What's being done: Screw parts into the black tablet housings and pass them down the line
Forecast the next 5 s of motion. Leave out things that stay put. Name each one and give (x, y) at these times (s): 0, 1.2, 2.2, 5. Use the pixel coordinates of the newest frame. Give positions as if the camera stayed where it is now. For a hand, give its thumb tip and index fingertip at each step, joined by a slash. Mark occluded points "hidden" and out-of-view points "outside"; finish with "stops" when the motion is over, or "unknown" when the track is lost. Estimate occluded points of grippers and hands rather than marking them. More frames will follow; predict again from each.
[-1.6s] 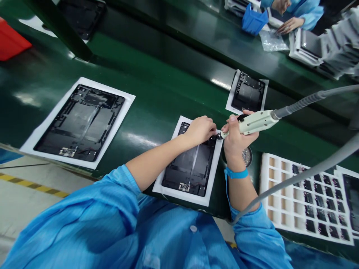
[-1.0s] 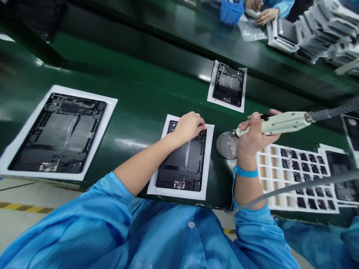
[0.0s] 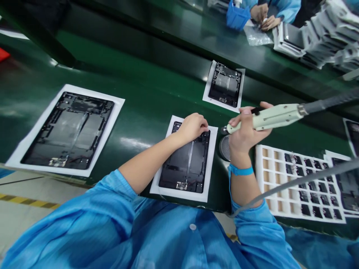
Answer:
pale green electric screwdriver: (272, 117) (272, 141) (266, 149) (244, 144)
black tablet housing on white foam sheet: (185, 159) (185, 159) (183, 162) (104, 44)
left hand: (206, 129)/(206, 130) (182, 134)/(182, 126) (165, 170)/(162, 155) (286, 129)/(276, 125)
right hand: (247, 110)/(260, 106) (245, 127)/(258, 125) (239, 139)/(251, 135) (237, 164)/(232, 147)

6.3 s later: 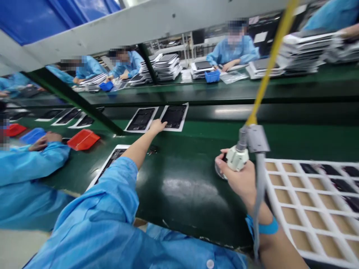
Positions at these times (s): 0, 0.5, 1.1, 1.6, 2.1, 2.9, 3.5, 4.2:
pale green electric screwdriver: (237, 157) (230, 156) (251, 157) (249, 157) (248, 158) (247, 156) (248, 156) (258, 146)
black tablet housing on white foam sheet: (174, 117) (181, 140) (192, 180) stops
right hand: (216, 159)/(219, 153) (215, 156)/(218, 156) (226, 154)/(232, 149) (225, 154)/(232, 150) (224, 156)/(230, 150) (226, 154)/(231, 151) (225, 154)/(232, 149) (231, 141)/(249, 132)

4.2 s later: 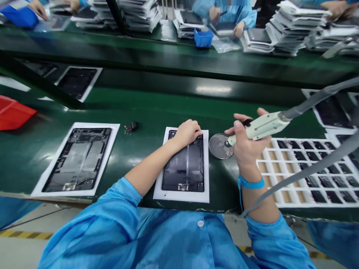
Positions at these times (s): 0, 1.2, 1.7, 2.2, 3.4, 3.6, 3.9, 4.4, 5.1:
pale green electric screwdriver: (263, 126) (250, 118) (232, 113) (227, 115) (253, 119) (253, 118) (251, 117) (245, 113) (218, 115)
right hand: (236, 120)/(253, 111) (230, 114)/(242, 109) (212, 109)/(226, 103) (207, 113)/(220, 107) (234, 113)/(247, 109) (232, 112)/(247, 107) (231, 112)/(244, 108) (222, 109)/(236, 104) (199, 114)/(211, 109)

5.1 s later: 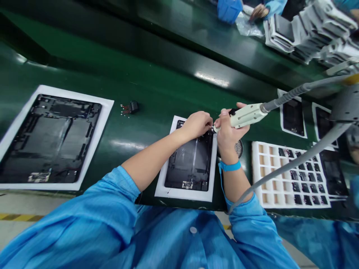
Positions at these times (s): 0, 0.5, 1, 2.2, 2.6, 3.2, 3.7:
pale green electric screwdriver: (245, 117) (264, 138) (253, 139) (248, 135) (252, 138) (254, 135) (254, 134)
black tablet housing on white foam sheet: (190, 157) (190, 157) (193, 163) (182, 64) stops
black tablet housing on white foam sheet: (52, 139) (52, 139) (52, 139) (52, 139) (79, 144) (136, 153) (191, 164)
left hand: (208, 125)/(210, 127) (199, 125)/(198, 125) (173, 167)/(163, 160) (88, 62)/(84, 63) unknown
right hand: (224, 111)/(235, 107) (244, 125)/(252, 122) (244, 136)/(256, 129) (236, 133)/(241, 128) (236, 130)/(241, 127) (241, 130)/(243, 127) (241, 129)/(248, 125)

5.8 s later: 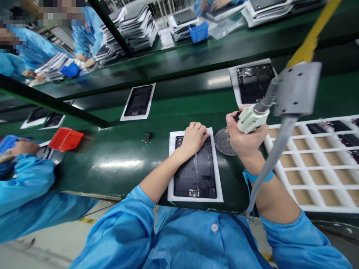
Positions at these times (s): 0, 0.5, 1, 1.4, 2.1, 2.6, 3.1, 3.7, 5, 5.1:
pale green electric screwdriver: (251, 119) (248, 106) (239, 119) (238, 119) (236, 120) (236, 120) (241, 110) (227, 112) (239, 120) (239, 121)
right hand: (226, 118)/(236, 110) (219, 109)/(233, 101) (215, 119)/(228, 112) (213, 119)/(226, 113) (211, 119)/(225, 114) (211, 120)/(225, 113) (212, 111)/(229, 104) (204, 114)/(218, 108) (214, 120)/(229, 115) (214, 121)/(229, 115)

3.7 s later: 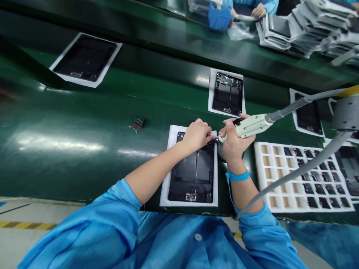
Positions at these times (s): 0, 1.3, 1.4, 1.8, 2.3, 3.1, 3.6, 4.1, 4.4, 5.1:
pale green electric screwdriver: (251, 126) (260, 137) (260, 138) (258, 138) (258, 138) (279, 128) (248, 125) (237, 130) (257, 138) (258, 151)
left hand: (211, 137)/(207, 138) (211, 138)/(206, 139) (211, 138)/(206, 139) (211, 138)/(206, 138) (211, 137)/(206, 138) (212, 138)/(208, 138) (209, 136)/(209, 138) (208, 133)/(209, 137) (195, 135)/(191, 139) (178, 163)/(158, 163)
right hand: (228, 119)/(239, 117) (236, 129)/(247, 127) (236, 130)/(248, 128) (236, 131)/(245, 128) (236, 131)/(245, 128) (247, 121)/(262, 116) (226, 120)/(237, 117) (215, 124)/(225, 120) (234, 129)/(243, 126) (243, 145)/(247, 142)

